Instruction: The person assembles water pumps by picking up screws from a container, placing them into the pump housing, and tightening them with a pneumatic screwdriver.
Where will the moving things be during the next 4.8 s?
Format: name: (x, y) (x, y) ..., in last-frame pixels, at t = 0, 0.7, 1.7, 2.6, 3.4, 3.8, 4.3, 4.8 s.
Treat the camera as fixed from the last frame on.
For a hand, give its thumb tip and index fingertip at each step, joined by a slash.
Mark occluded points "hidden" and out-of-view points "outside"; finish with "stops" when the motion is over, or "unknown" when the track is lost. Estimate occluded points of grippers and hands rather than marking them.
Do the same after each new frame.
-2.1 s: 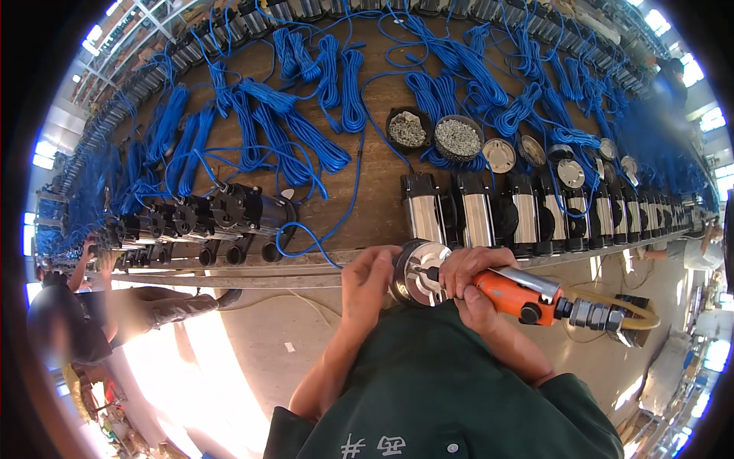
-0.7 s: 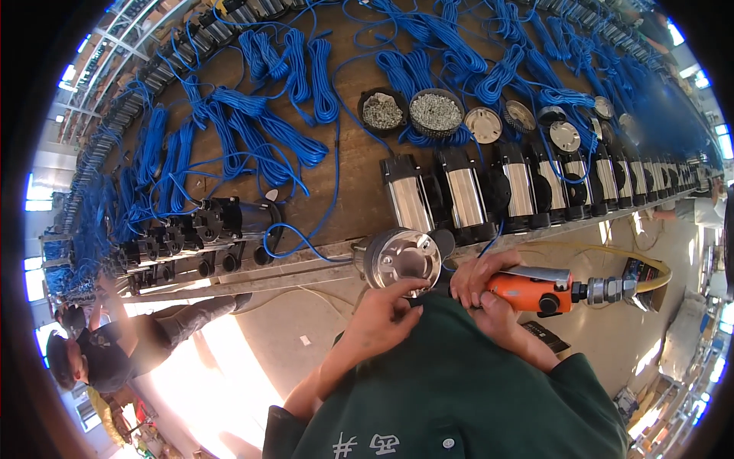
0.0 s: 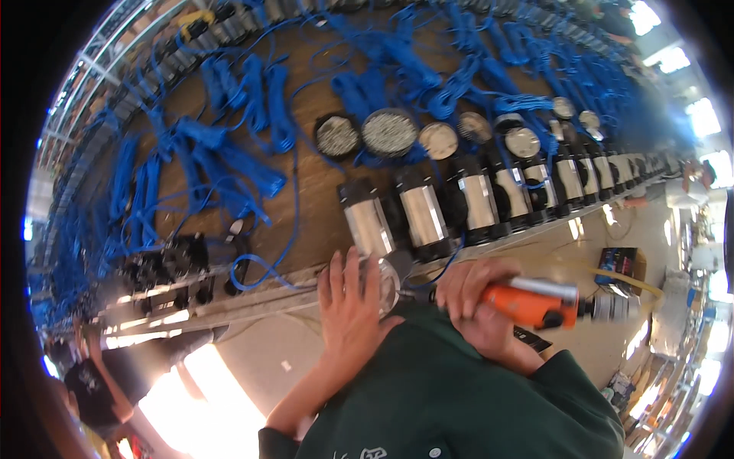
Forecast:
orange pneumatic screwdriver: (530, 304) (498, 170) stops
steel and black water pump: (373, 285) (351, 272) (241, 243) stops
steel and black water pump: (368, 221) (368, 221) (368, 221) (360, 327) (418, 276) (404, 276) (409, 274) (415, 270)
black round cover plate: hidden hidden hidden (367, 242) (367, 242) (348, 227) (406, 274) (408, 272)
left hand: (391, 316)/(375, 258) (352, 299)/(341, 250) (290, 257)/(265, 258) (279, 258)/(305, 249) (355, 243)/(344, 245) (341, 240)/(329, 241) (399, 316)/(398, 306) (425, 293)/(396, 242)
right hand: (475, 300)/(474, 263) (481, 181)/(477, 185) (259, 262)/(256, 212) (400, 310)/(400, 301) (442, 244)/(439, 243) (440, 243)/(437, 235) (449, 248)/(445, 233) (446, 254)/(443, 231)

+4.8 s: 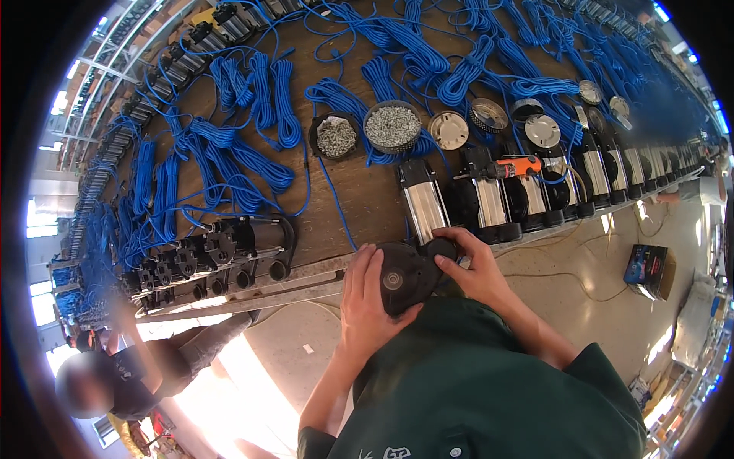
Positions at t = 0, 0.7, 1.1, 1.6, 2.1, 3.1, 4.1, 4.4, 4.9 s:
orange pneumatic screwdriver: (518, 166) (518, 166) (518, 166) (531, 168) (647, 214) (643, 306) (599, 265) (578, 281) (569, 302)
handful of small screws: hidden hidden hidden hidden hidden hidden (341, 191) (357, 214) (392, 266)
left hand: (415, 301)/(380, 250) (404, 311)/(381, 241) (373, 161)/(370, 145) (381, 122)/(382, 119) (364, 116)/(377, 121) (385, 132)/(377, 127) (337, 169)/(346, 172) (341, 227)/(352, 232) (375, 267)/(379, 261)
right hand: (441, 260)/(439, 235) (441, 260)/(439, 235) (522, 170)/(517, 181) (525, 156)/(522, 166) (635, 200)/(638, 180) (593, 270)/(611, 244) (533, 238)/(549, 201) (486, 280)/(502, 184) (507, 266)/(522, 211)

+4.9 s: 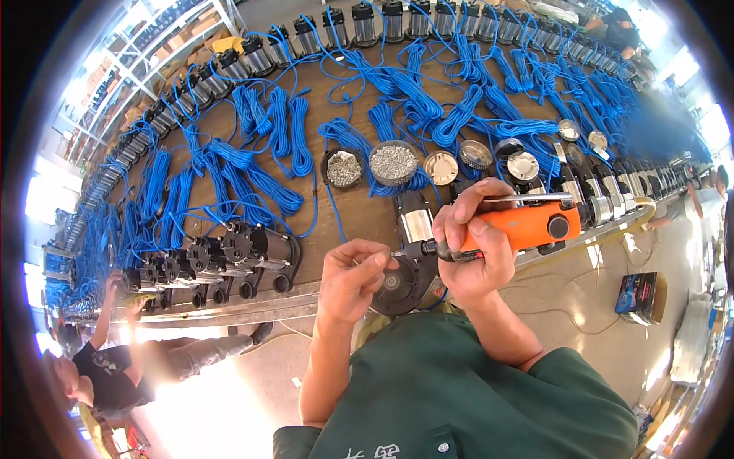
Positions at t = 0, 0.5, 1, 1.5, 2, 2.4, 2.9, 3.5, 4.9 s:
orange pneumatic screwdriver: (522, 226) (475, 220) (434, 222) (430, 224) (432, 226) (430, 221) (450, 260) (428, 293) (415, 318)
steel and black water pump: (404, 281) (404, 281) (393, 282) (390, 281) (388, 281) (386, 281) (368, 291) (368, 291) (376, 285)
handful of small screws: (393, 255) hidden hidden hidden hidden hidden (343, 317) (362, 313) hidden
left hand: (379, 254)/(383, 251) (393, 236)/(394, 249) (407, 313)/(362, 261) (403, 311)/(363, 267) (404, 311)/(362, 271) (405, 311)/(362, 270) (335, 310)/(337, 297) (343, 308)/(362, 306) (399, 309)/(395, 295)
right hand: (480, 225)/(486, 186) (428, 225)/(433, 196) (393, 237)/(392, 214) (389, 239)/(387, 220) (389, 242)/(386, 222) (390, 238)/(388, 219) (412, 263)/(410, 228) (398, 301)/(386, 270) (385, 320)/(385, 306)

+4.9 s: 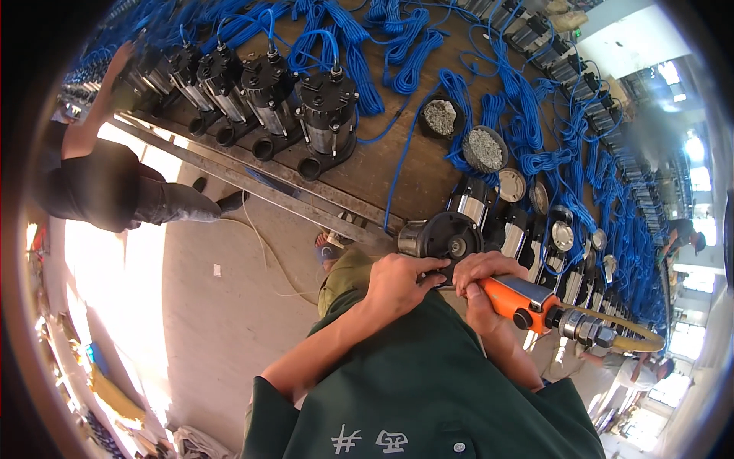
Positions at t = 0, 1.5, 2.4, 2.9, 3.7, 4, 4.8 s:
orange pneumatic screwdriver: (518, 302) (561, 265) (516, 247) (558, 253) (568, 271) (572, 270) (534, 229)
handful of small screws: hidden (425, 254) (402, 249) (413, 248) (434, 247) (440, 242) hidden
left hand: (439, 278)/(443, 263) (423, 259)/(421, 246) (428, 254)/(421, 227) (394, 227)/(406, 219) (433, 224)/(450, 223) (440, 224)/(452, 226) (441, 229)/(448, 205)
right hand: (466, 285)/(478, 272) (525, 258)/(536, 224) (461, 237)/(471, 222) (514, 244)/(524, 210) (533, 260)/(542, 229) (538, 257)/(548, 227) (488, 214)/(502, 197)

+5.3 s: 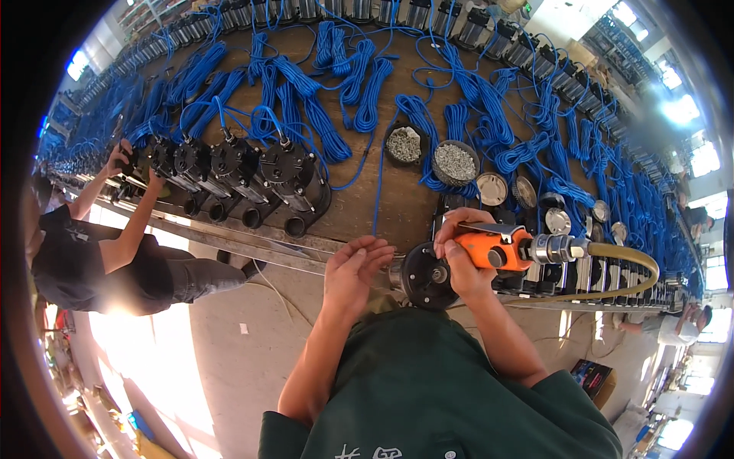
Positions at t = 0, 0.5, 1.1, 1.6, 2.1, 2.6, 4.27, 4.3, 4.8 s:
orange pneumatic screwdriver: (494, 248) (538, 270) (559, 270) (567, 270) (579, 277) (547, 275) (582, 281) (582, 283) (533, 321)
steel and black water pump: (422, 274) (422, 274) (422, 274) (422, 274) (422, 274) (419, 268) (453, 269) (453, 269) (438, 272)
handful of small screws: hidden (406, 266) (427, 256) (439, 256) (457, 257) hidden (456, 280) (456, 282) hidden
left hand: (368, 248)/(375, 237) (394, 249)/(407, 239) (419, 244)/(433, 236) (432, 244)/(445, 241) (451, 246)/(461, 249) (459, 289)/(467, 269) (443, 270)/(449, 275) (445, 274)/(450, 280) (447, 309)/(450, 291)
right hand: (444, 241)/(448, 213) (495, 267)/(500, 230) (523, 264)/(531, 232) (538, 265)/(539, 236) (549, 273)/(553, 247) (511, 267)/(525, 248) (552, 278)/(558, 250) (552, 281)/(559, 254) (495, 310)/(503, 293)

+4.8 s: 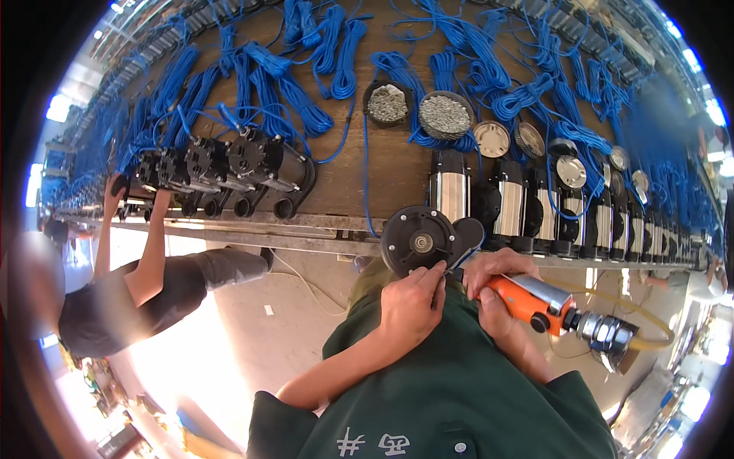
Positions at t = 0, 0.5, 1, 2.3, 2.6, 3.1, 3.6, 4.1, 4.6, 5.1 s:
orange pneumatic screwdriver: (530, 302) (511, 293) (556, 287) (587, 316) (585, 286) (572, 257) (569, 245) (566, 253) (562, 264) (564, 308)
round perforated steel strainer base: (491, 139) (491, 139) (491, 139) (502, 121) (478, 99) (415, 238) (421, 246) stops
left hand: (439, 282)/(441, 263) (433, 280)/(428, 269) (371, 245)/(382, 233) (490, 113)/(492, 110) (462, 91)/(472, 88) (393, 271)/(405, 267) (433, 277)/(421, 213) (422, 279)/(433, 216) (417, 246)/(420, 187) (388, 109)/(395, 102)
right hand: (484, 288)/(491, 268) (458, 285)/(461, 269) (507, 272)/(519, 245) (573, 303)/(577, 290) (570, 278)/(572, 262) (553, 254)/(554, 239) (548, 244)/(546, 229) (547, 250)/(545, 236) (545, 259)/(544, 244) (549, 301)/(550, 286)

